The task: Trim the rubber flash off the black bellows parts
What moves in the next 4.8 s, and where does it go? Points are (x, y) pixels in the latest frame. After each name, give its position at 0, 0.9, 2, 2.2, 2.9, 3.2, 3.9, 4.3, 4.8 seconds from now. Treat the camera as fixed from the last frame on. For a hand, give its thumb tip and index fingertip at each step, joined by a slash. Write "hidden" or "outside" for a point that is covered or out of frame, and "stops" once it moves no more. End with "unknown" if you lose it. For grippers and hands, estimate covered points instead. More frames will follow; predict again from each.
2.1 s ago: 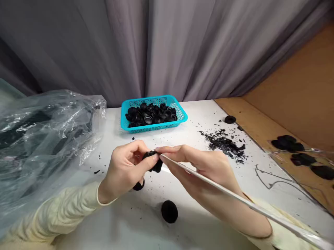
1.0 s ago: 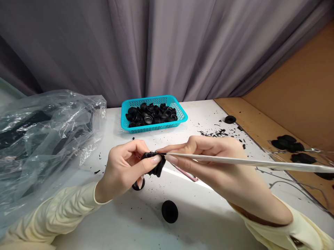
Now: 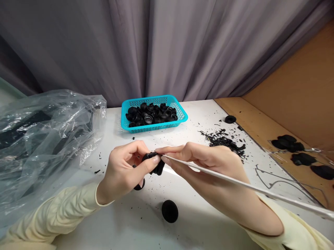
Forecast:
black rubber bellows: (154, 162) (155, 162) (154, 162) (154, 161) (155, 154) (157, 155) (164, 159) stops
long blade with white-wrapped handle: (243, 185) (245, 178) (228, 139) (228, 139) (226, 138) (238, 145) (208, 175) (196, 173) (209, 174)
pink thread snips: (183, 169) (183, 169) (183, 169) (183, 169) (183, 169) (183, 169) (183, 169) (181, 165) (190, 158)
left hand: (157, 156)/(151, 165) (157, 157)/(151, 165) (157, 164)/(156, 159) (157, 162)/(158, 156) (157, 157)/(161, 145) (157, 147)/(162, 145) (162, 152)/(173, 155) (163, 151)/(173, 164) (164, 155)/(176, 160)
right hand: (168, 156)/(170, 169) (169, 153)/(183, 172) (169, 153)/(192, 166) (171, 154)/(191, 165) (170, 146)/(190, 159) (167, 144)/(187, 156) (192, 154)/(186, 150) (181, 168)/(183, 165) (192, 160)/(189, 161)

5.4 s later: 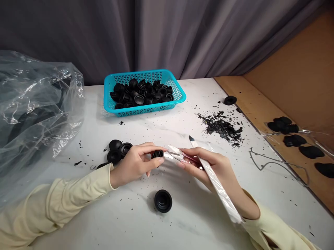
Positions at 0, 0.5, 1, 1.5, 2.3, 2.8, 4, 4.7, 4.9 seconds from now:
long blade with white-wrapped handle: (214, 179) (204, 185) (203, 188) (201, 190) (206, 194) (206, 194) (208, 195) (206, 196) (205, 197)
pink thread snips: (183, 157) (173, 161) (173, 163) (172, 164) (174, 166) stops
left hand: (165, 159)/(170, 153) (158, 159)/(170, 151) stops
right hand: (178, 162)/(177, 154) (172, 166)/(169, 158) (172, 168)/(169, 159) (173, 169)/(170, 163) (177, 170)/(171, 160) (177, 171)/(172, 159) (178, 169)/(174, 162) stops

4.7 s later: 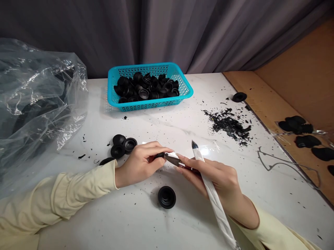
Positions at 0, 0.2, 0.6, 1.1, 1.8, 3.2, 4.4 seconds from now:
black rubber bellows: (160, 156) (160, 156) (159, 156) (160, 156) (159, 158) (171, 160) (170, 153)
long blade with white-wrapped handle: (213, 194) (212, 195) (211, 195) (219, 195) (214, 196) (220, 176) (210, 200)
pink thread snips: (181, 163) (181, 164) (181, 164) (183, 164) (180, 165) (194, 158) (190, 174)
left hand: (162, 156)/(174, 153) (161, 155)/(174, 153) (161, 155)/(174, 153) (161, 156)/(174, 154) (161, 157)/(175, 155) (177, 170)/(181, 153) (173, 160)/(175, 148)
right hand: (183, 167)/(178, 158) (184, 167)/(177, 159) (183, 168)/(177, 160) (184, 167)/(181, 160) (182, 169)/(177, 159) (180, 160)/(193, 174) (187, 173)/(177, 167)

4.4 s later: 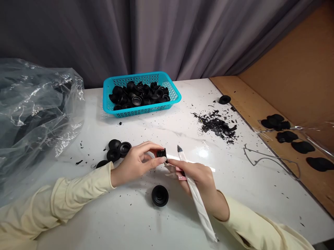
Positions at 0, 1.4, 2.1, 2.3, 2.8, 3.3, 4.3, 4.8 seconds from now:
black rubber bellows: (161, 154) (165, 159) (162, 161) (161, 163) (156, 158) (160, 161) (163, 154) (162, 162)
long blade with white-wrapped handle: (196, 194) (209, 167) (203, 167) (204, 172) (191, 171) (200, 166) (204, 174) (202, 165)
pink thread snips: (179, 172) (187, 156) (183, 157) (180, 158) (176, 155) (181, 156) stops
left hand: (164, 160)/(166, 150) (165, 165)/(165, 157) (161, 163)/(159, 163) (159, 161)/(154, 164) (156, 157)/(146, 157) (159, 162)/(153, 161) (167, 168)/(166, 150) (163, 164)/(158, 166)
right hand: (176, 172)/(167, 167) (172, 157)/(186, 172) (169, 158)/(181, 172) (168, 160)/(181, 176) (167, 157)/(171, 155) (166, 159)/(169, 166) (172, 159)/(171, 164) (168, 157)/(177, 167)

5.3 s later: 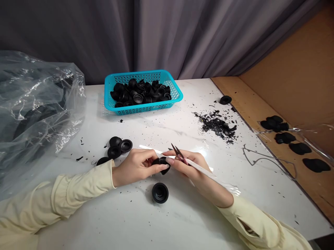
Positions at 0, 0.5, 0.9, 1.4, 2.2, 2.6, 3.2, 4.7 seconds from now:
black rubber bellows: (162, 165) (164, 164) (162, 164) (160, 164) (162, 161) (163, 162) (166, 154) (126, 179)
long blade with white-wrapped handle: (204, 171) (205, 170) (202, 175) (201, 174) (200, 167) (205, 161) (206, 162) (183, 219)
pink thread snips: (181, 157) (182, 155) (178, 159) (178, 159) (182, 156) (185, 154) (185, 150) (174, 156)
black rubber bellows: (160, 192) (160, 192) (160, 192) (160, 192) (160, 192) (160, 192) (160, 192) (155, 202)
black rubber bellows: (126, 146) (126, 146) (126, 146) (126, 146) (126, 146) (126, 146) (126, 146) (122, 161)
left hand: (166, 166)/(152, 170) (167, 169)/(152, 167) (163, 164)/(148, 167) (165, 166)/(148, 169) (166, 167)/(147, 164) (166, 165)/(150, 165) (163, 158)/(176, 143) (124, 168)/(130, 150)
right hand: (167, 158)/(164, 158) (169, 156)/(169, 167) (163, 162)/(161, 160) (163, 161)/(158, 161) (167, 157)/(184, 168) (169, 156)/(181, 167) (174, 154)/(186, 162) (155, 221)/(156, 194)

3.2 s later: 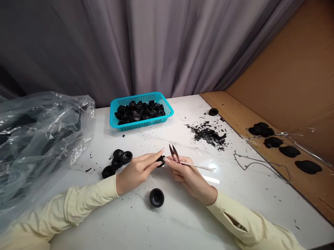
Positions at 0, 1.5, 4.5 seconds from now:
black rubber bellows: (161, 161) (129, 185) hidden
long blade with white-wrapped handle: (192, 165) (176, 217) (198, 142)
pink thread snips: (176, 157) (173, 164) (173, 164)
black rubber bellows: (157, 198) (154, 206) (154, 141)
black rubber bellows: (127, 157) (124, 171) (131, 157)
left hand: (158, 164)/(167, 151) (128, 175)/(132, 160) unknown
right hand: (164, 160)/(178, 167) (151, 217)/(154, 197) (156, 135)/(180, 133)

